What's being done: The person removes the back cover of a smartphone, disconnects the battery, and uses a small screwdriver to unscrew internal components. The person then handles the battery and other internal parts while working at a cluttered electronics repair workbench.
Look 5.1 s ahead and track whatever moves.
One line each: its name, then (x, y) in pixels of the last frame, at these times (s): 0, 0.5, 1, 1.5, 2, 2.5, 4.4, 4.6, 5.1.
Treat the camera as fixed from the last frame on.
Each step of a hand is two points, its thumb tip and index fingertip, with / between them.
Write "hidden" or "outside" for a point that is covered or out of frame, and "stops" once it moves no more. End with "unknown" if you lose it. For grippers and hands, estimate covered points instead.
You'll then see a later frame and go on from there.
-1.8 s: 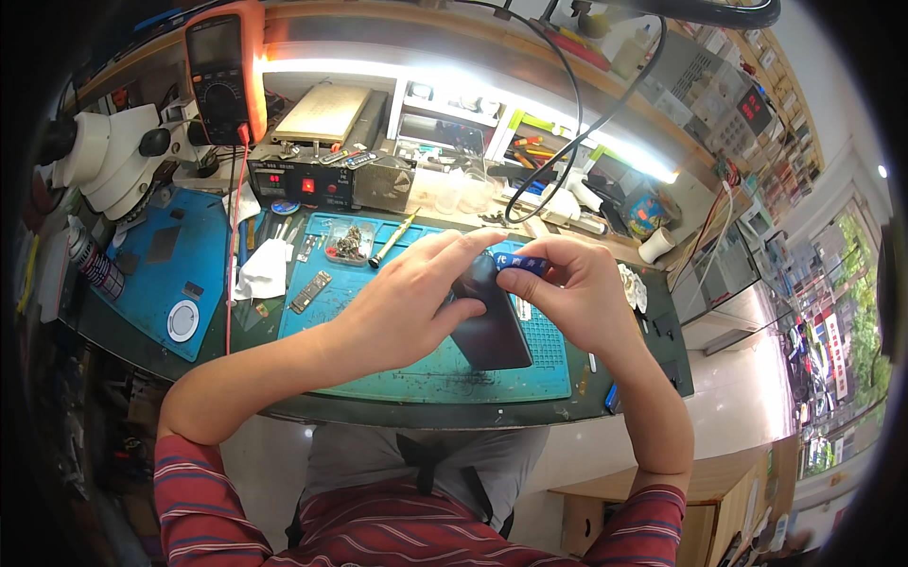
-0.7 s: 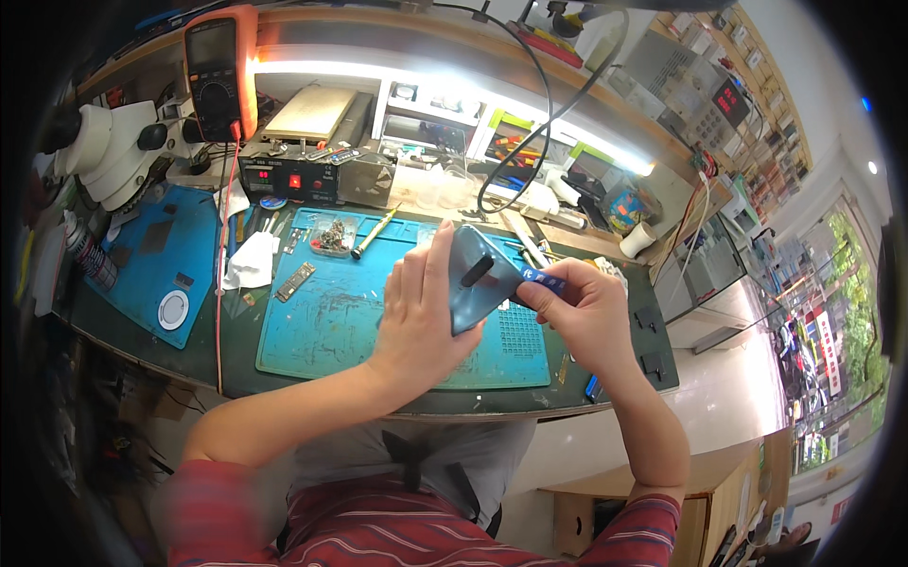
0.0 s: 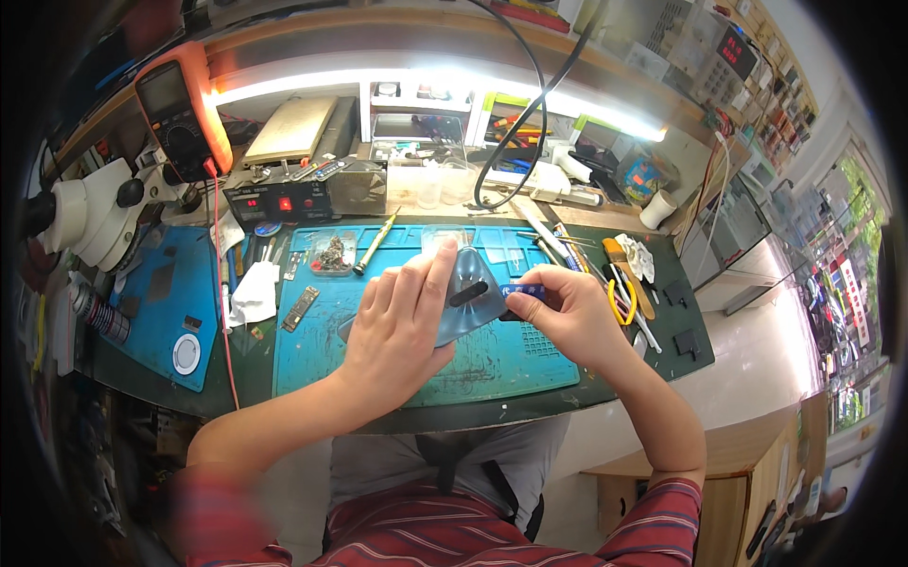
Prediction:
smartphone: (433, 305) (437, 315) (437, 312) (437, 317) (442, 334) (443, 338) (402, 282) (397, 282) (392, 281)
phone back cover: (437, 305) (442, 315) (443, 313) (442, 317) (447, 334) (448, 338) hidden hidden hidden
blue pry card: (521, 295) (522, 284) (520, 285) (522, 276) (525, 288) stops
left hand: (441, 345)/(453, 245) (443, 352)/(462, 260) (443, 354)/(463, 262) (441, 340)/(470, 270) (447, 345)/(459, 289) (445, 349)/(463, 301) (390, 278)/(376, 204) (381, 282)/(372, 209) (379, 275)/(371, 210)
right hand: (509, 301)/(515, 302) (505, 294)/(509, 291) (501, 291)/(506, 284) (500, 286)/(506, 279) (511, 309)/(515, 295) (512, 322)/(516, 300) (415, 327)/(404, 261) (404, 335)/(403, 264) (406, 337)/(406, 265)

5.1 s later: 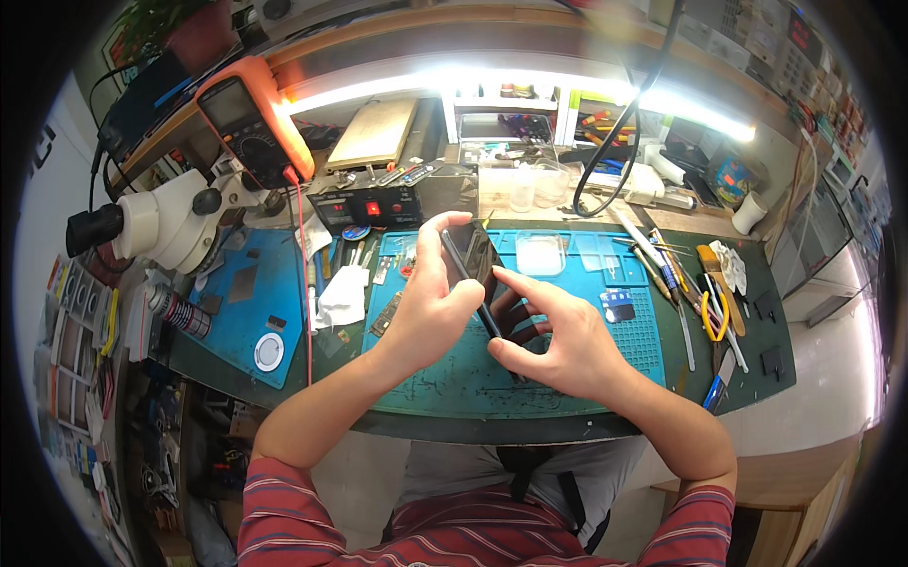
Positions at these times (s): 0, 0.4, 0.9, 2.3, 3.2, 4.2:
smartphone: (485, 291) (483, 287) (486, 284) (503, 289) (480, 310) (461, 316)
phone back cover: hidden hidden hidden hidden (482, 316) (455, 327)
blue pry card: (617, 305) (617, 305) (617, 305) hidden (628, 287) (595, 338)
left hand: (471, 285)/(462, 217) (470, 284)/(459, 217) (476, 285)/(458, 215) (510, 334)/(503, 258) (496, 320)/(479, 288) (477, 339)/(451, 290)
right hand: (496, 349)/(500, 274) (497, 350)/(500, 274) (499, 345)/(501, 273) (546, 263)/(552, 266) (609, 296)/(618, 277) (577, 343)/(602, 284)

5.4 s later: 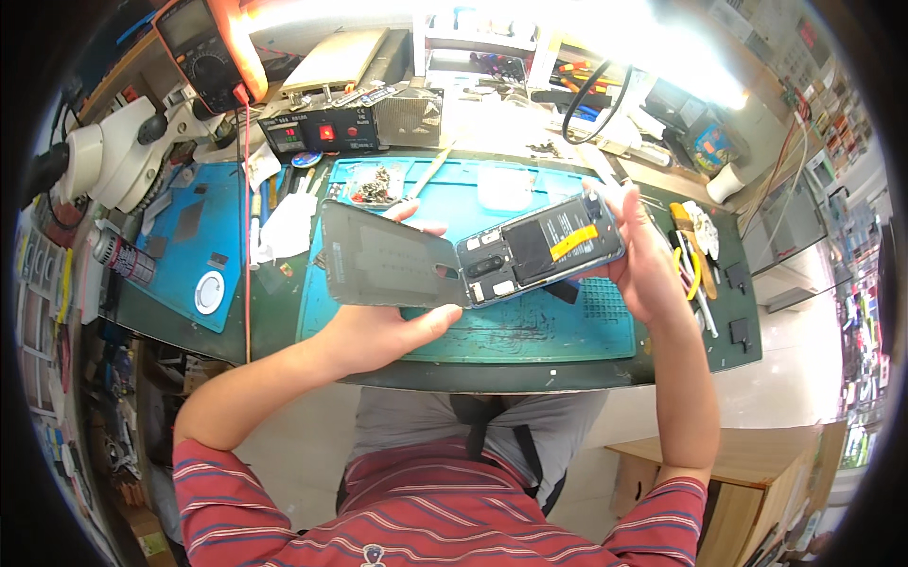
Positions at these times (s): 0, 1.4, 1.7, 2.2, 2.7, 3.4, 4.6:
smartphone: (541, 249) (455, 294) (455, 294) (464, 296) (456, 295) (465, 296) (474, 288)
phone back cover: (390, 261) (487, 394) (639, 205) (538, 128) stops
empty clear plastic tray: (505, 189) (505, 189) (505, 189) (505, 189) (507, 188) (492, 176) (492, 176)
left hand: (446, 315)/(439, 222) (454, 326)/(494, 431) (405, 289)/(414, 256) (443, 345)/(465, 249) (494, 213)/(492, 197) (437, 340)/(466, 259) (397, 209)/(390, 144)
right hand: (624, 193)/(577, 190) (560, 355)/(538, 330) (676, 230)/(668, 213) (569, 146)/(579, 139) (561, 289)/(576, 283) (672, 234)/(676, 230) (626, 186)/(639, 184)

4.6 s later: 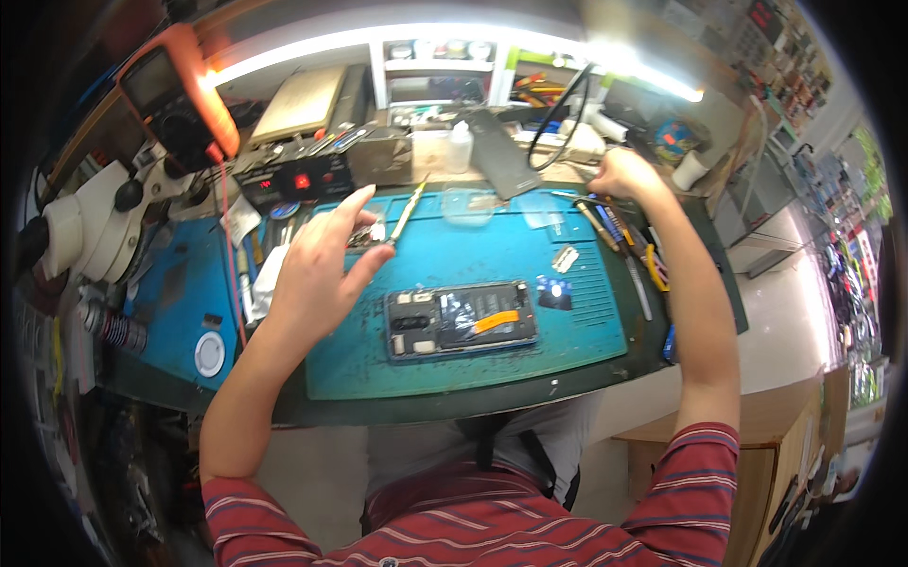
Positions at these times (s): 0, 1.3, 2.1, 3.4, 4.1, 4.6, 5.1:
yellow screwdriver: (409, 208) (409, 208) (409, 208) (409, 208) (430, 237) (469, 97) hidden
copper-colored screwdriver: hidden hidden hidden (532, 201) (456, 268) (470, 85) (482, 93)
left hand: (384, 251)/(368, 188) (318, 283)/(294, 234) (281, 303)/(268, 263) (402, 222)/(386, 213) (414, 256)/(405, 215) (383, 245)/(350, 164) (373, 245)/(342, 162)
right hand: (594, 190)/(606, 186) (496, 523)/(493, 528) (495, 541)/(491, 548) (510, 207)/(517, 185) (456, 254)/(454, 239) (464, 106)/(480, 110) (473, 101)/(482, 98)

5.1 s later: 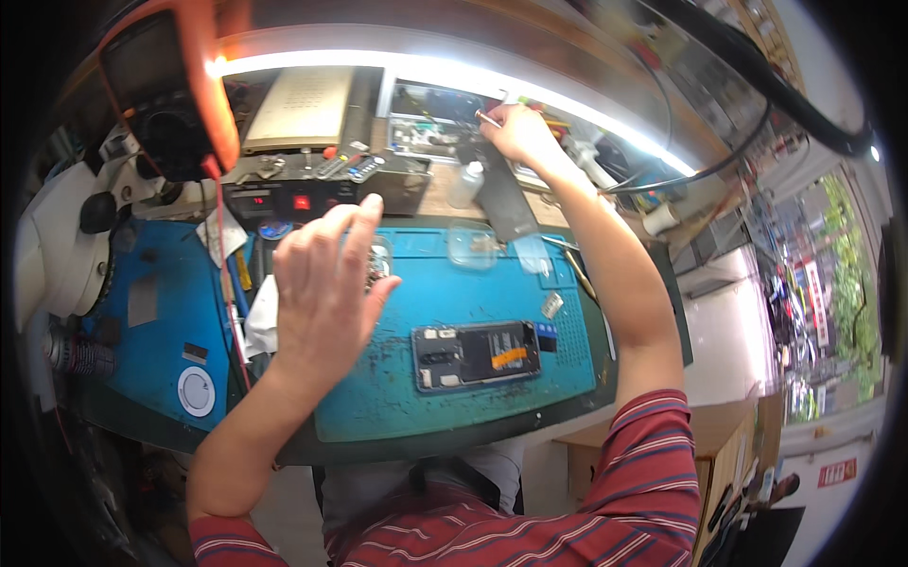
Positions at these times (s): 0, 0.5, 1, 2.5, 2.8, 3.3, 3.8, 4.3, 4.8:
copper-colored screwdriver: (490, 119) (580, 268) (591, 252) (469, 145) (436, 127) (449, 137) (473, 156) (480, 321) (485, 321)
blue-handled screwdriver: hidden hidden (581, 259) (467, 129) hidden hidden hidden hidden hidden
left hand: (383, 285)/(372, 203) (421, 332)/(427, 254) (431, 385)/(461, 300) (368, 229)/(431, 250) (384, 253)/(428, 264) (405, 274)/(439, 276) (386, 269)/(390, 247) (428, 345)/(449, 333) (429, 356)/(452, 340)
right hand: (480, 127)/(487, 123) (579, 288)/(575, 278) (585, 279)/(594, 268) (486, 166)/(487, 181) (430, 123)/(444, 134) (434, 108)/(444, 117) (475, 171)/(482, 158) (482, 310)/(484, 266) (475, 325)/(472, 284)

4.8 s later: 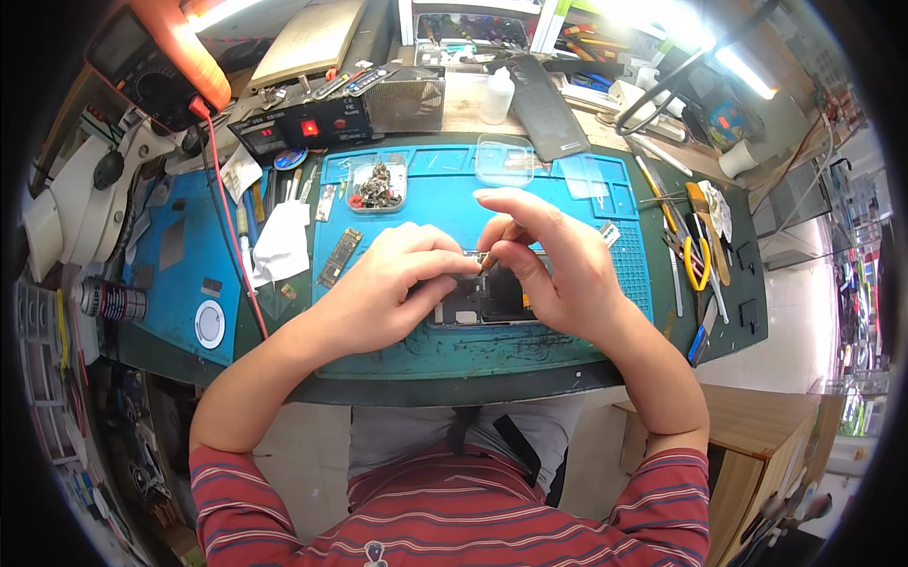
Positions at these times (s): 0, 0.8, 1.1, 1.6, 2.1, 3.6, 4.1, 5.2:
copper-colored screwdriver: (501, 244) (491, 250) (494, 241) (494, 242) (499, 242) (503, 239) (510, 246) (503, 219)
clear box of small metal parts: (377, 186) (377, 186) (374, 184) (369, 157) (361, 161) stops
empty clear plastic tray: (504, 163) (493, 175) (474, 180) stops
left hand: (446, 290)/(474, 271) (480, 197)/(475, 183) (383, 213)/(381, 133) (372, 185)/(363, 124) (471, 332)/(477, 238) (463, 279)/(471, 267) (469, 278)/(463, 264) (475, 253)/(489, 223)
right hand: (492, 250)/(479, 194) (493, 265)/(468, 217) (476, 262)/(468, 207) (483, 250)/(472, 192) (502, 254)/(477, 192) (507, 245)/(488, 176) (513, 244)/(515, 169) (501, 224)/(488, 164)

